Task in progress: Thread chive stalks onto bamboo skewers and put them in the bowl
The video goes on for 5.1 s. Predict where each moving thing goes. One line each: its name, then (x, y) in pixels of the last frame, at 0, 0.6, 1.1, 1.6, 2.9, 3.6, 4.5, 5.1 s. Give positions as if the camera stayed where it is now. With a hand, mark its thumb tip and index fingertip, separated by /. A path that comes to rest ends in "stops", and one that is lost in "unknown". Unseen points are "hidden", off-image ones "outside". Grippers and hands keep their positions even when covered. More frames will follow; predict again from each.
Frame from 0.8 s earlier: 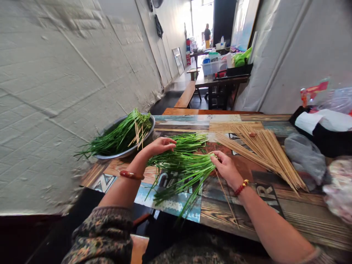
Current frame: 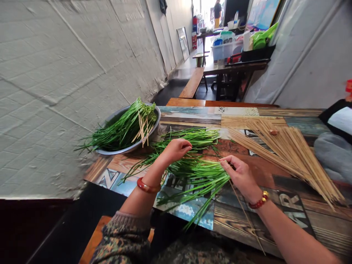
single chive stalk: hidden (165, 155) (187, 154) (187, 162) (189, 162) (188, 163) (183, 157) hidden
left hand: (190, 148)/(192, 150) (191, 145)/(191, 148) (220, 149)/(218, 151) (218, 153)/(219, 155) (219, 154)/(219, 155) (218, 155)/(219, 157) (209, 147)/(212, 148) (192, 150)/(194, 152)
right hand: (222, 162)/(219, 164) (219, 161)/(218, 165) (225, 156)/(221, 155) (223, 157)/(219, 153) (222, 158)/(218, 155) (222, 158)/(220, 154) stops

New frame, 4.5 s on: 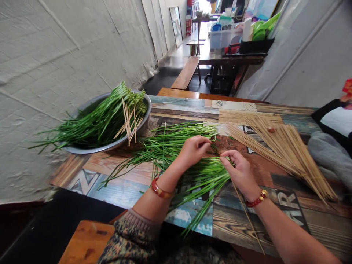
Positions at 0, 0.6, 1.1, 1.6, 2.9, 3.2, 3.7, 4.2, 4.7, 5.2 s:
single chive stalk: hidden hidden hidden (205, 144) (221, 149) stops
left hand: (209, 145)/(212, 146) (189, 148)/(190, 150) (196, 143)/(196, 144) (202, 143)/(202, 145) (223, 152)/(219, 153) stops

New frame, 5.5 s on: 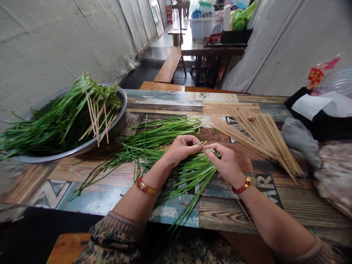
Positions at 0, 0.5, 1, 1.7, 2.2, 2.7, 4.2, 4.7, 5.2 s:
right hand: (207, 152)/(203, 150) (206, 151)/(205, 141) (207, 151)/(206, 148) (207, 151)/(203, 147) (207, 150)/(203, 147) (207, 151)/(203, 147) (206, 151)/(205, 147) (207, 151)/(205, 143) (207, 152)/(204, 142)

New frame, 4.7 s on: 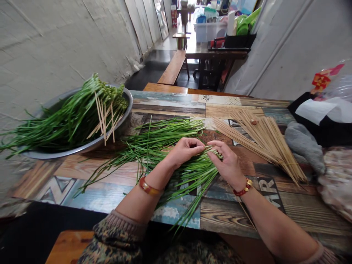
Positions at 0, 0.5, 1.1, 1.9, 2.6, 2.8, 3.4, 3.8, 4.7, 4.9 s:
bamboo skewer threaded with chives: (203, 169) (203, 168) (203, 169) (193, 153) (194, 158) (184, 164) (188, 175) (195, 171) (195, 165) (197, 165)
left hand: (208, 149)/(206, 152) (207, 148)/(204, 152) (208, 149)/(205, 152) (197, 135)/(193, 136) (205, 150)/(201, 145) (196, 157)/(194, 151) (204, 163)/(201, 161) (213, 162)/(204, 159) (181, 130)/(182, 127) (194, 140)/(196, 142)
right hand: (210, 153)/(208, 144) (210, 153)/(207, 144) (210, 153)/(207, 145) (222, 143)/(212, 149) (217, 153)/(213, 158) (208, 160)/(206, 166) (205, 158)/(202, 161) (210, 152)/(207, 151) stops

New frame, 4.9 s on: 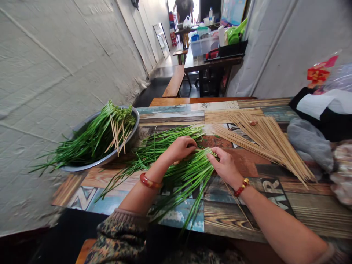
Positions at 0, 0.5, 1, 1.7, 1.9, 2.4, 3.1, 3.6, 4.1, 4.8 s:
bamboo skewer threaded with chives: (198, 169) (197, 168) (198, 171) (199, 171) (200, 171) (200, 170) (200, 170) (200, 170) (202, 172) (191, 162)
single chive stalk: hidden (193, 131) (199, 148) (199, 149) (201, 149) (201, 149) (201, 149) (202, 150) (203, 151) hidden
left hand: (194, 146)/(196, 148) (193, 132)/(193, 133) (200, 149)/(201, 151) (199, 149)/(201, 152) (199, 150)/(201, 152) (199, 151)/(202, 152) (199, 151)/(202, 153) (199, 151)/(201, 154) (201, 151)/(201, 156) (197, 148)/(194, 151)
right hand: (208, 154)/(207, 155) (209, 154)/(207, 155) (209, 155)/(206, 152) (207, 156)/(205, 152) (207, 156)/(204, 152) (208, 157)/(203, 151) (208, 156)/(203, 151) (208, 156)/(206, 142) (209, 156)/(205, 147) (218, 147)/(208, 143)

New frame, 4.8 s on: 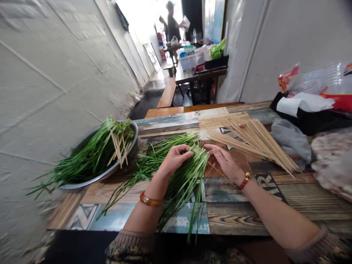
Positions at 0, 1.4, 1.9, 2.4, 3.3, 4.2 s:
bamboo skewer threaded with chives: (191, 167) (155, 214) (150, 210) (150, 210) (162, 194) (167, 191)
left hand: (196, 153)/(192, 156) (150, 194)/(141, 206) (133, 193)/(146, 191) (141, 195)/(155, 191) (145, 169)/(146, 174) (154, 171)/(161, 170)
right hand: (214, 151)/(205, 148) (177, 187)/(177, 187) (163, 184)/(166, 182) (153, 183)/(162, 185) (183, 170)/(183, 174) (186, 167)/(188, 171)

